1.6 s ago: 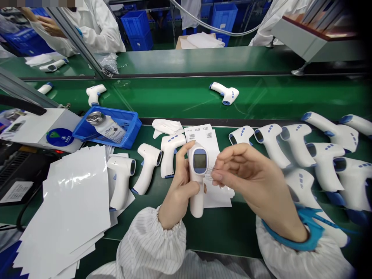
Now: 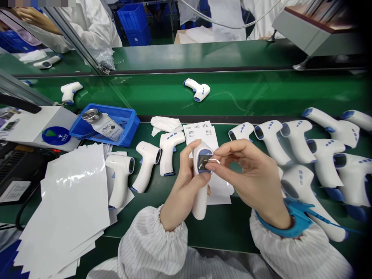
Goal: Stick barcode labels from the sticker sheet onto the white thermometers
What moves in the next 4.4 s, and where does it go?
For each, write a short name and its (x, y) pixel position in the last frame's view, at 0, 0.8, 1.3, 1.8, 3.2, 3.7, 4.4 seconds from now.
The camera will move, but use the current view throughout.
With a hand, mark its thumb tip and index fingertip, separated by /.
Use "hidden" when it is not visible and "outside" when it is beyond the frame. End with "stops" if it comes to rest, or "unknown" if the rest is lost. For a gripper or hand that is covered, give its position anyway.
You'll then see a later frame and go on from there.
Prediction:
white infrared thermometer: (201, 178) (203, 178) (201, 175) (203, 173) (195, 185) (161, 166) (168, 78)
white infrared thermometer: (198, 89) (198, 89) (198, 89) (198, 89) (198, 89) (198, 89) (115, 88)
left hand: (207, 173)/(198, 142) (211, 174)/(202, 145) (211, 173)/(202, 145) (207, 169)/(200, 148) (210, 184)/(199, 144) (191, 182)/(167, 128) unknown
right hand: (208, 163)/(215, 158) (211, 155)/(221, 148) (211, 155)/(219, 147) (209, 156)/(211, 150) (201, 147)/(197, 150) (175, 168)/(169, 158) (122, 91)/(129, 89)

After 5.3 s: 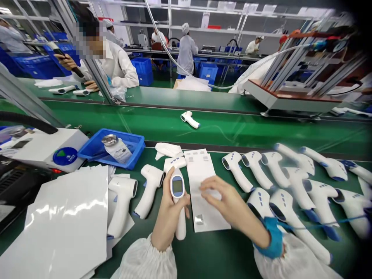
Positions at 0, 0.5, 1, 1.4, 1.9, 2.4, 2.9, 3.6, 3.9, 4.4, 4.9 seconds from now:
white infrared thermometer: (178, 200) (189, 211) (199, 212) (212, 210) (217, 209) (220, 206) (221, 205) (223, 201) (230, 196) (216, 164) (210, 147)
left hand: (190, 190)/(174, 169) (200, 201)/(186, 179) (207, 202)/(193, 176) (217, 204)/(200, 175) (219, 203)/(202, 175) (221, 204)/(203, 176) (211, 198)/(201, 178) (211, 198)/(202, 178) (215, 205)/(205, 180) unknown
right hand: (203, 192)/(197, 189) (201, 214)/(198, 217) unknown

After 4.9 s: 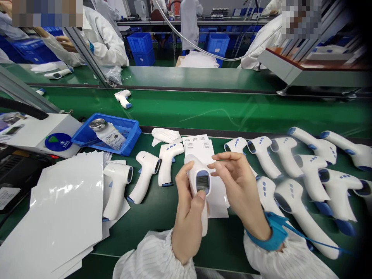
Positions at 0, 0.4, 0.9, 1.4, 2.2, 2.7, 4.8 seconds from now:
white infrared thermometer: (204, 125) (202, 120) (208, 100) stops
white infrared thermometer: (237, 146) (237, 146) (227, 149) (176, 176) (193, 167) (191, 163) hidden
blank glossy backing sheet: (215, 195) (215, 195) (215, 195) (205, 213) (214, 227) stops
right hand: (213, 169)/(213, 165) (205, 136)/(209, 132) (230, 167)/(234, 155) (197, 218)/(196, 194) (213, 157)/(210, 160) (213, 190)/(217, 196) (206, 163)/(205, 164)

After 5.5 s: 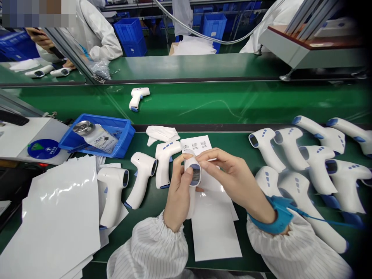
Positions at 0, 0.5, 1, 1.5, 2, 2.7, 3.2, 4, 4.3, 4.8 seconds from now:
white infrared thermometer: (192, 183) (195, 174) (195, 184) (201, 197) (199, 193) (194, 185) (197, 186) (199, 184) (203, 186) (203, 186)
left hand: (191, 163)/(193, 157) (191, 165)/(192, 155) (185, 161)/(186, 152) (201, 174)/(194, 151) (205, 188)/(193, 149) (206, 184)/(193, 149) (210, 190)/(197, 150) (203, 175)/(196, 150) (205, 178)/(198, 152) (207, 179)/(200, 152)
right hand: (202, 163)/(199, 165) (202, 170)/(207, 176) (195, 188)/(200, 170) (206, 162)/(206, 159) (205, 164)/(211, 155) (202, 174)/(208, 164) (205, 169)/(208, 161) (206, 167)/(209, 159) (208, 160)/(217, 150) (209, 160)/(217, 151)

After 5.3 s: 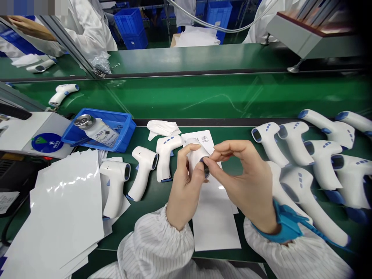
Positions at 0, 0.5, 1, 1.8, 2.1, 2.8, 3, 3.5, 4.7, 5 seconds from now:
white infrared thermometer: (198, 167) (196, 168) (195, 179) (188, 140) (202, 85) stops
white infrared thermometer: (277, 181) (277, 181) (277, 181) (277, 181) (277, 181) (200, 180) (179, 181) (188, 170) (197, 170) (195, 171)
sticker sheet with labels: (211, 177) (211, 177) (211, 177) (211, 177) (211, 177) (211, 177) (211, 177) (215, 182) stops
left hand: (200, 160)/(200, 148) (196, 159)/(193, 146) (197, 157)/(194, 145) (193, 161)/(174, 134) (196, 165)/(196, 147) (213, 175)/(186, 148) (191, 165)/(168, 144) (200, 161)/(188, 140) (203, 177)/(194, 141) (202, 177)/(192, 141)
right hand: (210, 158)/(216, 150) (206, 161)/(211, 167) (209, 156)/(215, 153) (193, 155)/(193, 148) (217, 126)/(222, 114) (215, 195)/(211, 175) (212, 172)/(222, 155) (214, 164)/(211, 162) (201, 155)/(203, 158) (199, 154)/(201, 157)

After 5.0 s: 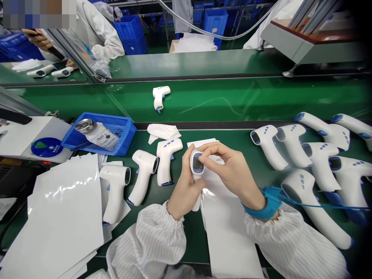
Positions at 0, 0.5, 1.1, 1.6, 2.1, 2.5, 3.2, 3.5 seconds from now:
white infrared thermometer: (196, 174) (198, 175) (198, 176) (199, 176) (199, 176) (199, 176) (195, 169) (192, 165)
left hand: (203, 181)/(193, 145) (205, 183)/(195, 145) (203, 181)/(195, 145) (200, 171)/(194, 145) (201, 171)/(195, 145) (202, 171)/(195, 145) (192, 161)/(193, 150) (192, 160)/(191, 149)
right hand: (200, 158)/(202, 160) (203, 157)/(203, 160) (203, 157)/(204, 160) (203, 157)/(204, 160) (204, 157)/(205, 160) (204, 157)/(205, 160) (204, 158)/(205, 161) (200, 168)/(206, 168)

